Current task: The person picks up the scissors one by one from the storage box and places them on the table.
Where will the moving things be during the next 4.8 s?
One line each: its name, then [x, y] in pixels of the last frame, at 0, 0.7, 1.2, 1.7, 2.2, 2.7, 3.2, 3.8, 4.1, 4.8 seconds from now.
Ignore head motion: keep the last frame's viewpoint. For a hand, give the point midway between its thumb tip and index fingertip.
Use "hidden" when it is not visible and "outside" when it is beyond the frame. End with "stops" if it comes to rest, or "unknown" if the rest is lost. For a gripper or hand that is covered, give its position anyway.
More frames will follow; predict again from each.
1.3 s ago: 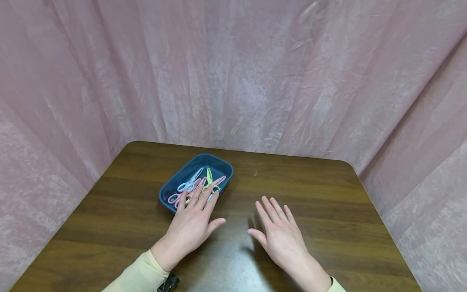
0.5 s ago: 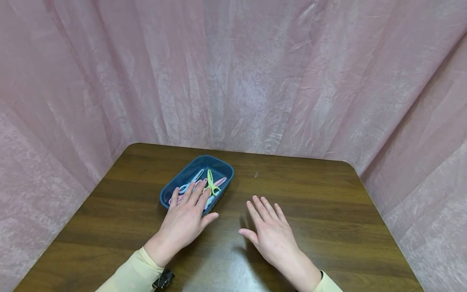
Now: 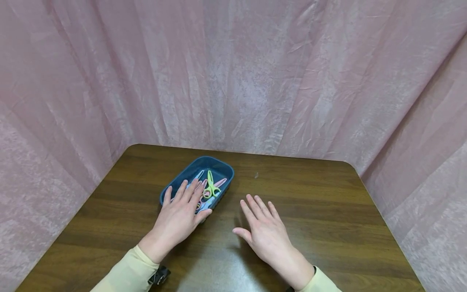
dark blue storage box: [198, 187] [198, 187] [198, 187] [198, 187] [198, 187] [201, 189] [202, 189] [206, 188] [208, 188] [214, 188]
left hand: [206, 197] [197, 195] [193, 192] [189, 191] [187, 190] [188, 191] [190, 191] [193, 191] [195, 192] [202, 195]
right hand: [236, 215] [226, 214] [218, 215] [211, 215] [206, 216] [207, 216] [209, 215] [215, 211] [219, 209] [226, 205]

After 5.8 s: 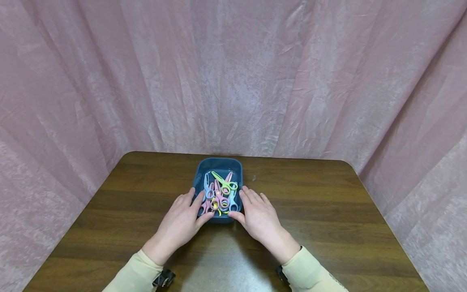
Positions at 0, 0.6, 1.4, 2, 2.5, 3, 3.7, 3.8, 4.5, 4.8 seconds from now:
left hand: [207, 202] [206, 201] [202, 193] [206, 190] [206, 191] [206, 193] stops

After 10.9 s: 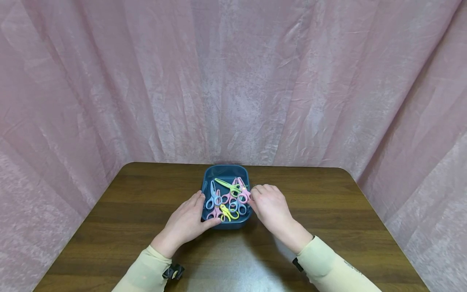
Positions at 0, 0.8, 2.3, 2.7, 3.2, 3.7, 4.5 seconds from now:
pink scissors: [245, 192] [271, 193] [282, 205] stops
right hand: [248, 200] [272, 200] [284, 216] [285, 217] [281, 216] [272, 224] [272, 227]

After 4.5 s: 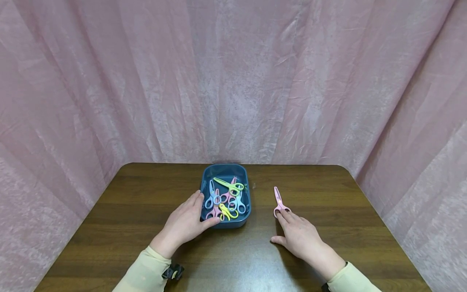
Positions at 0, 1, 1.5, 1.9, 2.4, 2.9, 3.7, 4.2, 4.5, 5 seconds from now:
pink scissors: [280, 204] [287, 200] [294, 196] [304, 193] [311, 191] [318, 190] [328, 188] [333, 187] [339, 186] [342, 186]
right hand: [271, 225] [278, 220] [283, 215] [292, 210] [300, 207] [307, 205] [316, 202] [323, 200] [328, 199] [331, 197]

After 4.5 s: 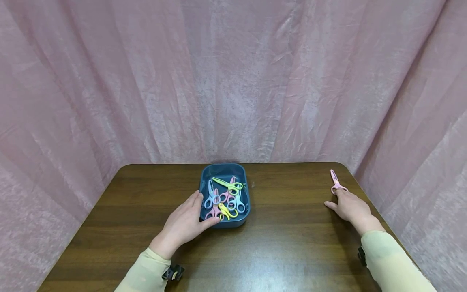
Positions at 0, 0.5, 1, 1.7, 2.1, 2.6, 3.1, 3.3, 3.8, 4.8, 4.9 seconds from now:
right hand: [326, 196] [330, 194] [333, 193] [334, 193] [334, 192] [331, 188] [316, 187] [310, 187] [299, 189] [271, 192] [268, 193]

